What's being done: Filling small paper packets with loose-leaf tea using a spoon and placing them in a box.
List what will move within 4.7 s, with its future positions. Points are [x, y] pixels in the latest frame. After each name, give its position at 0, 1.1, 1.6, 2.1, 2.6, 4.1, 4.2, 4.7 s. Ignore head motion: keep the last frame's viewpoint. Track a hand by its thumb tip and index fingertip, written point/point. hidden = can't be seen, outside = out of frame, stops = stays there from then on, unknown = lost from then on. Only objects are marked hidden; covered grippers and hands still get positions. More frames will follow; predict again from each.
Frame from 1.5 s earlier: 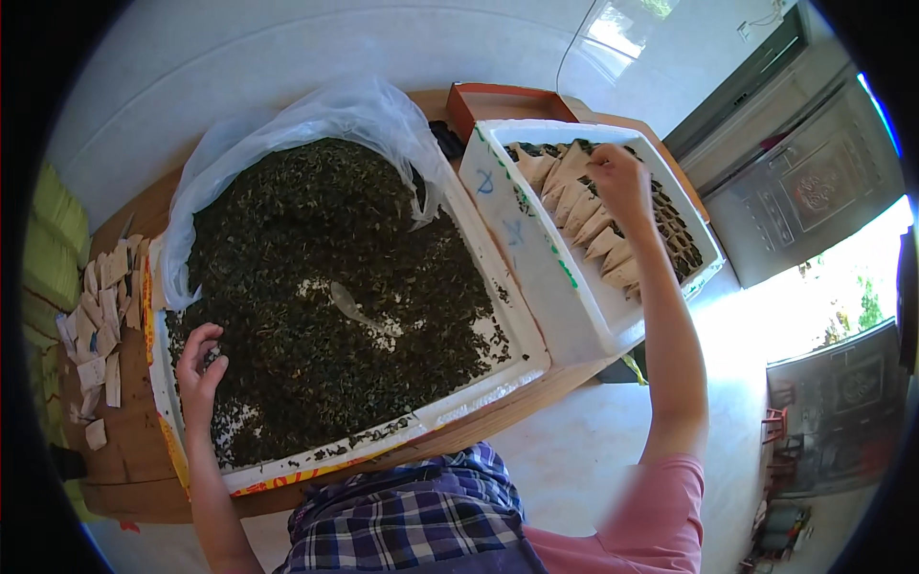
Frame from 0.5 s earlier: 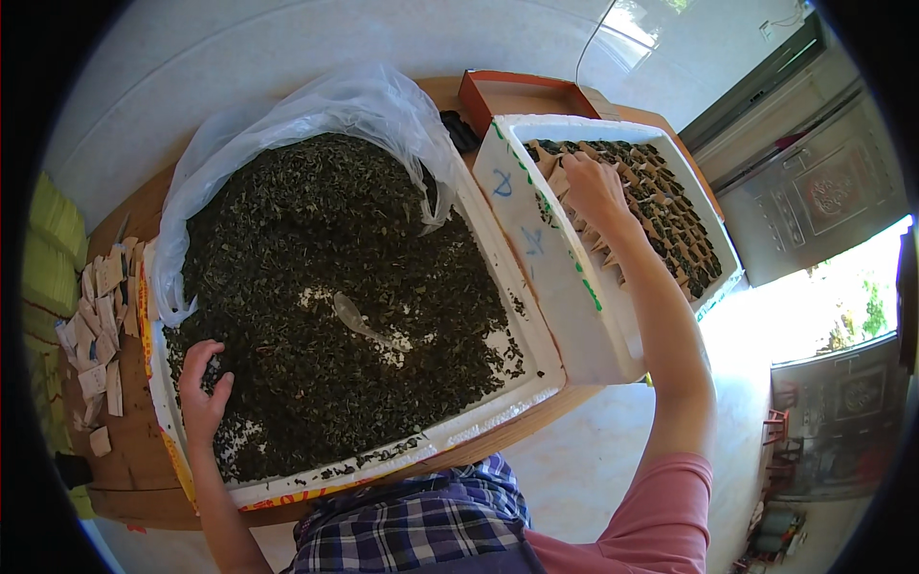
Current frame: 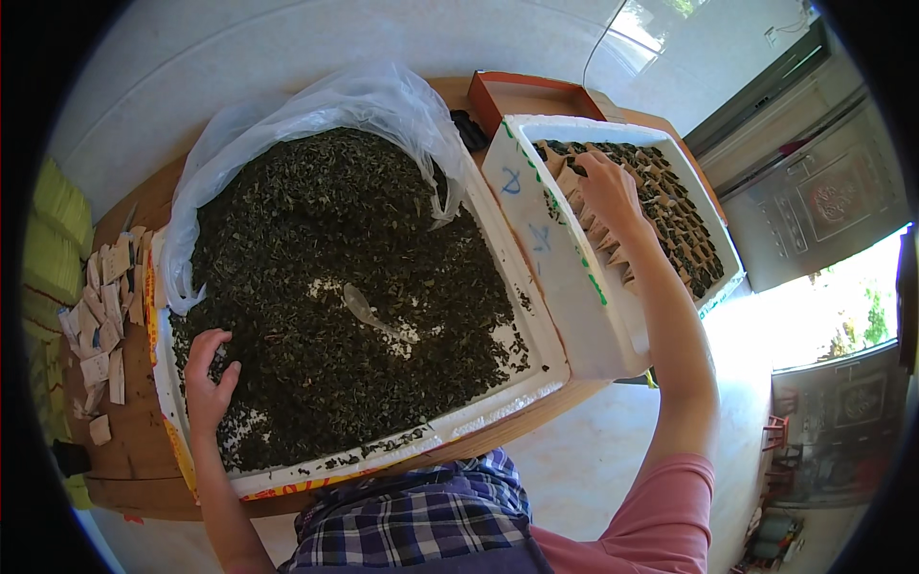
clear plastic spoon: [365, 311] [365, 311] [365, 311] [365, 311] [365, 311] [365, 311] [365, 311] [390, 297]
left hand: [232, 368]/[226, 339] [235, 364]/[228, 337] [233, 363]/[226, 336] [232, 363]/[226, 336] [230, 365]/[225, 339] [234, 358]/[224, 332] [235, 357]/[225, 332] [178, 343]/[172, 322]
right hand: [585, 176]/[581, 164] [582, 157]/[580, 158] [586, 171]/[583, 168] [598, 173]/[596, 172] [591, 172]/[586, 165] [527, 241]/[523, 233] [456, 314]/[452, 304] [435, 306]/[436, 303]

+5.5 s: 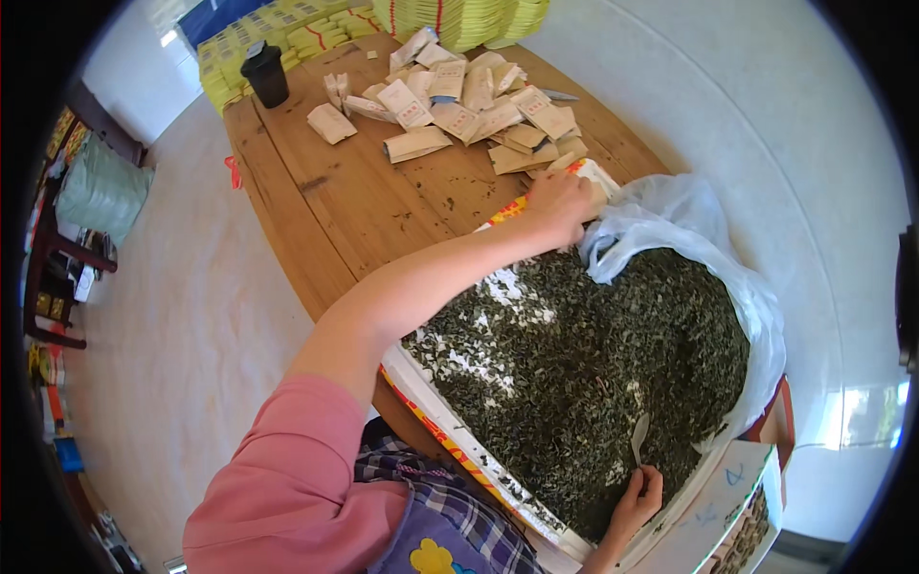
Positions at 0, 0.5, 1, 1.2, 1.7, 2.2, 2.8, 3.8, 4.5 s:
clear plastic spoon: [639, 438] [630, 444] [598, 442] [591, 437] [617, 428] [638, 420] [611, 421] [632, 405] [628, 388]
brown paper packet: [592, 199] [546, 325] [562, 411] [560, 406] [533, 336] [576, 356] [581, 379] [585, 357] [570, 342]
left hand: [573, 224]/[577, 193] [505, 323]/[561, 288] [530, 414]/[585, 386] [529, 409]/[578, 382] [503, 326]/[540, 309] [547, 354]/[581, 331] [553, 381]/[589, 353] [556, 358]/[587, 328] [541, 339]/[559, 317]
right hand: [642, 472]/[643, 469] [647, 472]/[648, 467] [600, 452]/[602, 451] [596, 448]/[598, 444] [661, 474]/[662, 470] [646, 435]/[647, 430] [617, 445]/[612, 439] [642, 422]/[642, 418] [637, 403]/[637, 398]

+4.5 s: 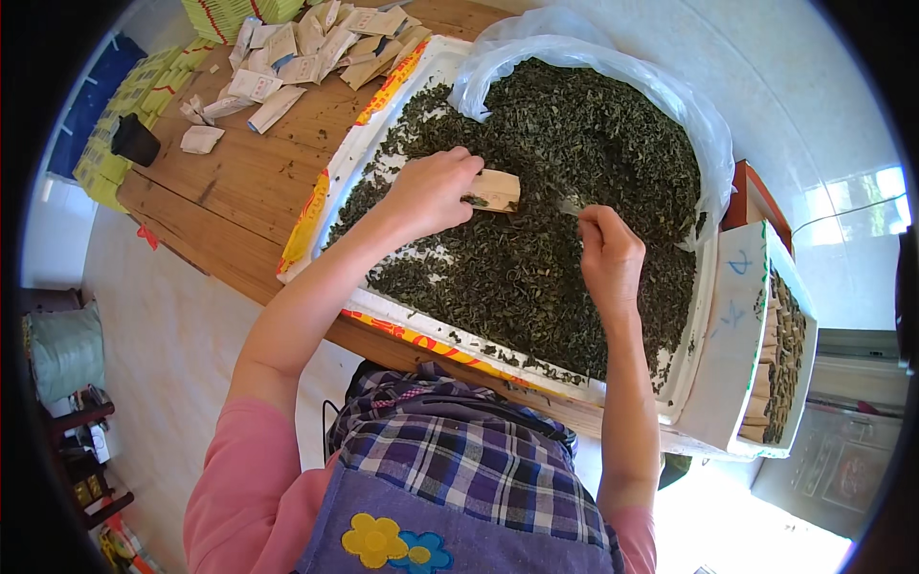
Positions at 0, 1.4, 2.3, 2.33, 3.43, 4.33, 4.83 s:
clear plastic spoon: [572, 208] [614, 241] [593, 247] [595, 245] [608, 225] [591, 227] [585, 234]
brown paper packet: [490, 191] [478, 178] [509, 219] [510, 218] [490, 198] [509, 208] [511, 208]
left hand: [462, 204]/[469, 176] [464, 203]/[473, 153] [486, 239]/[506, 194] [488, 240]/[507, 194] [473, 224]/[485, 180] [491, 235]/[504, 188] [494, 235]/[507, 186]
right hand: [590, 221]/[587, 215] [652, 265]/[650, 261] [615, 261]/[612, 257] [618, 261]/[616, 257] [637, 250]/[635, 246] [614, 263]/[608, 257] [610, 265]/[607, 263]

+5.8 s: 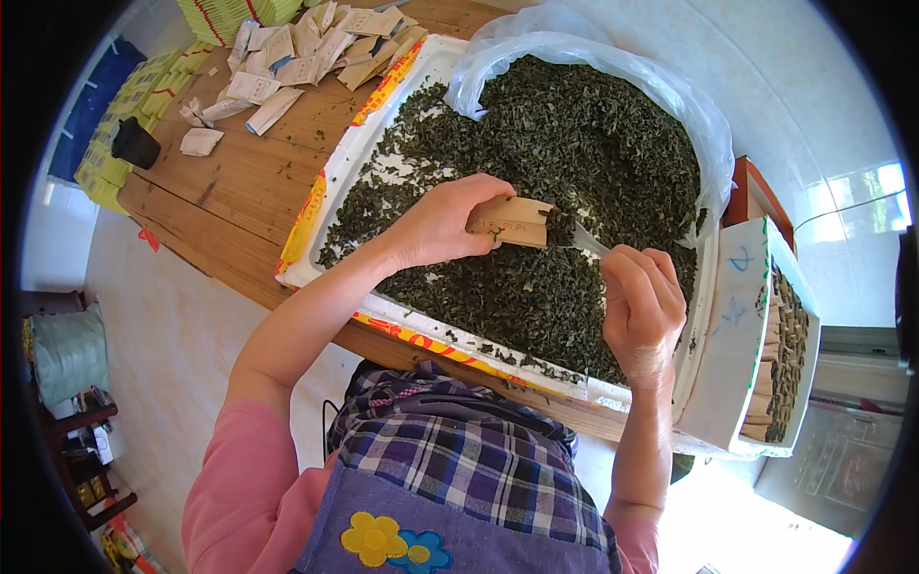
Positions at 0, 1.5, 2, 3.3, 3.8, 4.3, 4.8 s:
clear plastic spoon: [586, 240] [574, 246] [591, 223] [584, 254] [596, 258] stops
brown paper packet: [510, 221] [509, 225] [512, 217] [495, 198] [516, 200] [571, 235] [664, 267]
left hand: [493, 243]/[510, 195] [487, 245]/[507, 201] [502, 244]/[514, 195] [487, 223]/[502, 180] [509, 233]/[517, 165] [544, 259]/[564, 202] [551, 254]/[574, 187]
right hand: [615, 264]/[613, 260] [600, 271]/[594, 267] [631, 252]/[627, 250] [617, 289]/[617, 283] [626, 283]/[627, 276] [618, 255]/[624, 242] [681, 281]/[691, 275]

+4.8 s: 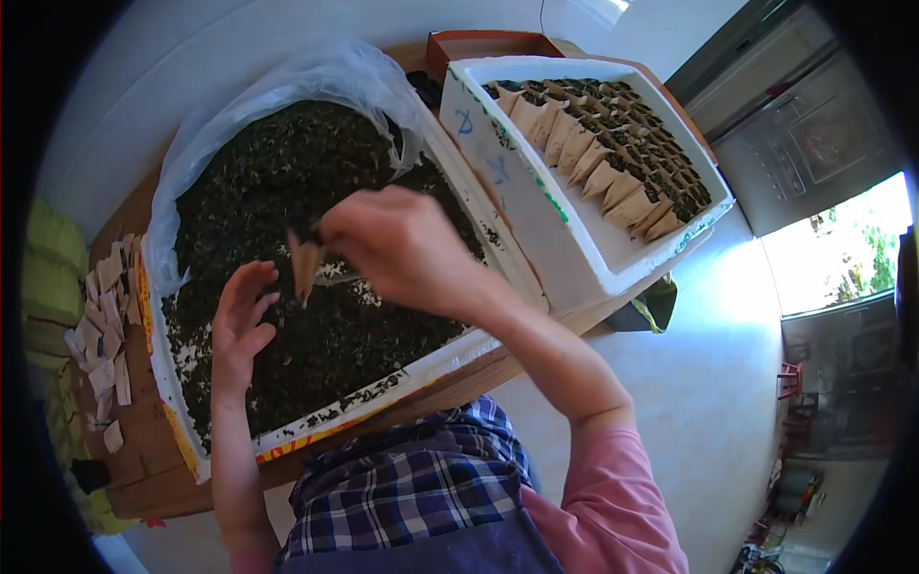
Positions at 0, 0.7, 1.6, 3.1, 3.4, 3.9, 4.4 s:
clear plastic spoon: [339, 277] [339, 277] [339, 277] [372, 234] [361, 225] [346, 250] [346, 250]
brown paper packet: [304, 264] [569, 133] hidden hidden hidden hidden hidden
brown paper packet: [122, 379] [122, 379] [122, 379] [146, 366] [164, 354] [161, 366] [129, 373]
left hand: [272, 328]/[255, 260] [234, 306]/[232, 280] [251, 312]/[247, 284] [139, 369]/[133, 378] [150, 375]/[140, 346] [162, 384]/[155, 351] [138, 386]/[125, 371]
right hand: [343, 246]/[337, 236] [570, 114]/[568, 115] [576, 108]/[574, 103] [414, 241]/[413, 236] [412, 239]/[413, 236] [405, 240]/[407, 239] [406, 239]/[405, 236]

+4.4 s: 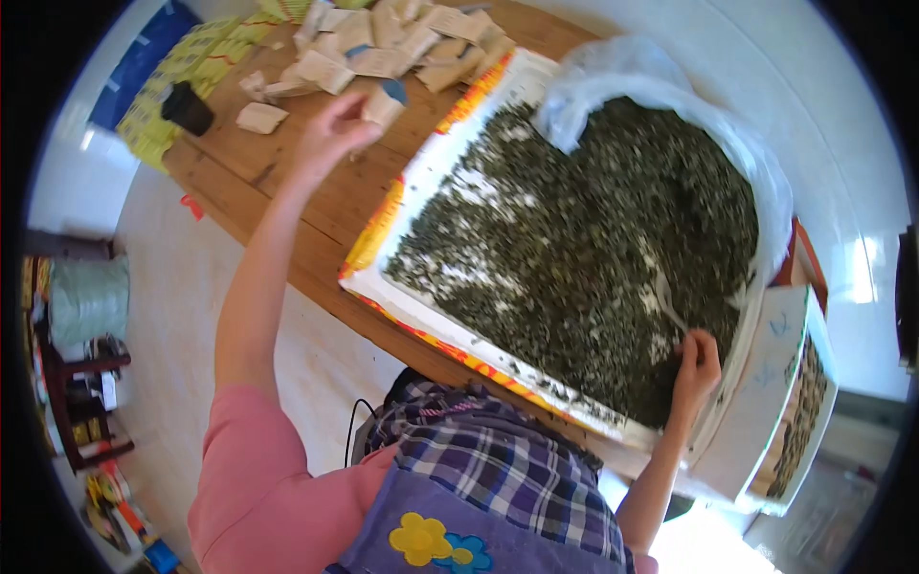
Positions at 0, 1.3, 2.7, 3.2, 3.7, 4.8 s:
clear plastic spoon: [666, 300] [681, 376] [657, 330] [641, 313] [661, 319] [658, 304]
brown paper packet: [381, 108] [500, 251] [552, 274] [573, 275] [544, 252] [568, 252]
left hand: [375, 127]/[368, 97] [467, 261]/[511, 220] [527, 286]/[556, 245] [552, 298]/[582, 244] [516, 260]/[542, 219] [552, 275]/[579, 220]
right hand: [690, 338]/[689, 334] [701, 386]/[703, 388] [667, 335]/[667, 332] [661, 331]/[653, 325] [677, 340]/[675, 334] [695, 334]/[694, 333]

